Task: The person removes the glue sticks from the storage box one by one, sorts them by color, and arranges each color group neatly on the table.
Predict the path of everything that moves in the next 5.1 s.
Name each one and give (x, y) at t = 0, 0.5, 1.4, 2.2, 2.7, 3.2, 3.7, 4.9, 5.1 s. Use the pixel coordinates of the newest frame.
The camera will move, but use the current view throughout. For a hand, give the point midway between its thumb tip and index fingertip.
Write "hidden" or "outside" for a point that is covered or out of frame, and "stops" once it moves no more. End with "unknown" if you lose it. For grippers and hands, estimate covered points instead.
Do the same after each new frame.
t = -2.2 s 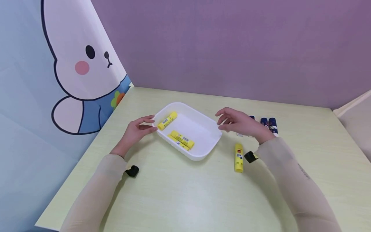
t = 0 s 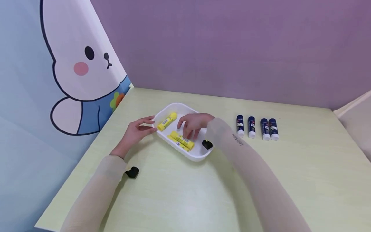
yellow glue stick: (183, 140) (182, 141) (181, 141) (184, 141) (185, 131) (191, 128) (196, 125) (214, 124) (219, 125)
right hand: (179, 134) (178, 137) (176, 138) (178, 140) (179, 130) (184, 125) (190, 121) (211, 118) (216, 120)

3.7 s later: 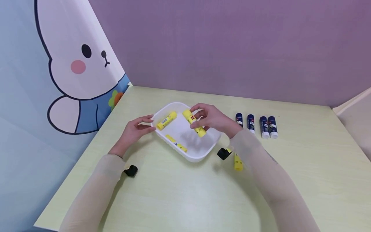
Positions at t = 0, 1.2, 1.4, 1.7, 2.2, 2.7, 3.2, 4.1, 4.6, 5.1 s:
yellow glue stick: (195, 123) (213, 123) (218, 124) (224, 127) (233, 132) (240, 137) (247, 142) (254, 153) (252, 156) (251, 158)
right hand: (188, 119) (210, 117) (214, 118) (221, 121) (229, 125) (238, 130) (246, 134) (252, 145) (250, 149) (248, 150)

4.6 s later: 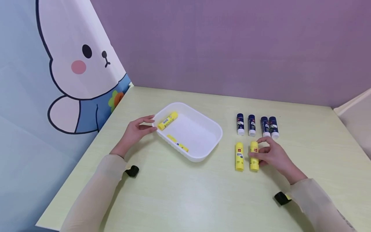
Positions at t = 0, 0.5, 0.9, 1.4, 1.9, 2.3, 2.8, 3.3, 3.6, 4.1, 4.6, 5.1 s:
right hand: (251, 149) (250, 150) (250, 151) (253, 148) (252, 141) (246, 135) (235, 130) (221, 128) (213, 128) (202, 129) (191, 135) (183, 135)

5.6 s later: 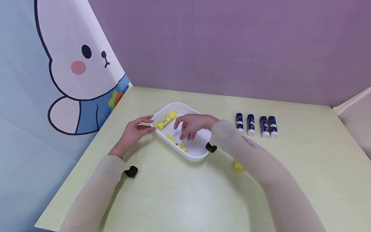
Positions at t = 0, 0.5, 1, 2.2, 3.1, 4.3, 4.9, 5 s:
yellow glue stick: (177, 144) (177, 144) (177, 144) (184, 141) (185, 129) (198, 126) (209, 128) (212, 129)
right hand: (177, 134) (171, 135) (167, 138) (176, 136) (177, 121) (194, 117) (206, 119) (209, 119)

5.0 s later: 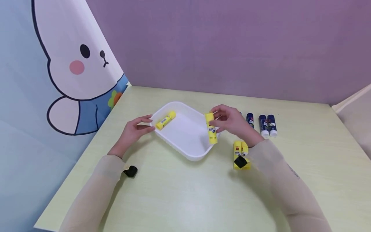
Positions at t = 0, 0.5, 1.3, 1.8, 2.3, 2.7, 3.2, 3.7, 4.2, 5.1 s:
yellow glue stick: (212, 128) (221, 128) (239, 135) (246, 139) (252, 141) (258, 146) (262, 152) (259, 156) (258, 158) (258, 159)
right hand: (209, 119) (220, 119) (238, 125) (245, 130) (252, 133) (257, 136) (259, 141) (258, 146) (256, 148) (259, 145)

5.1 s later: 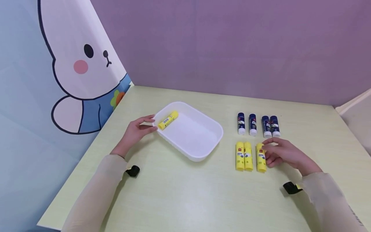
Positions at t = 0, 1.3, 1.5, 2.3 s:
right hand: (261, 146) (244, 128) (239, 126) (219, 118)

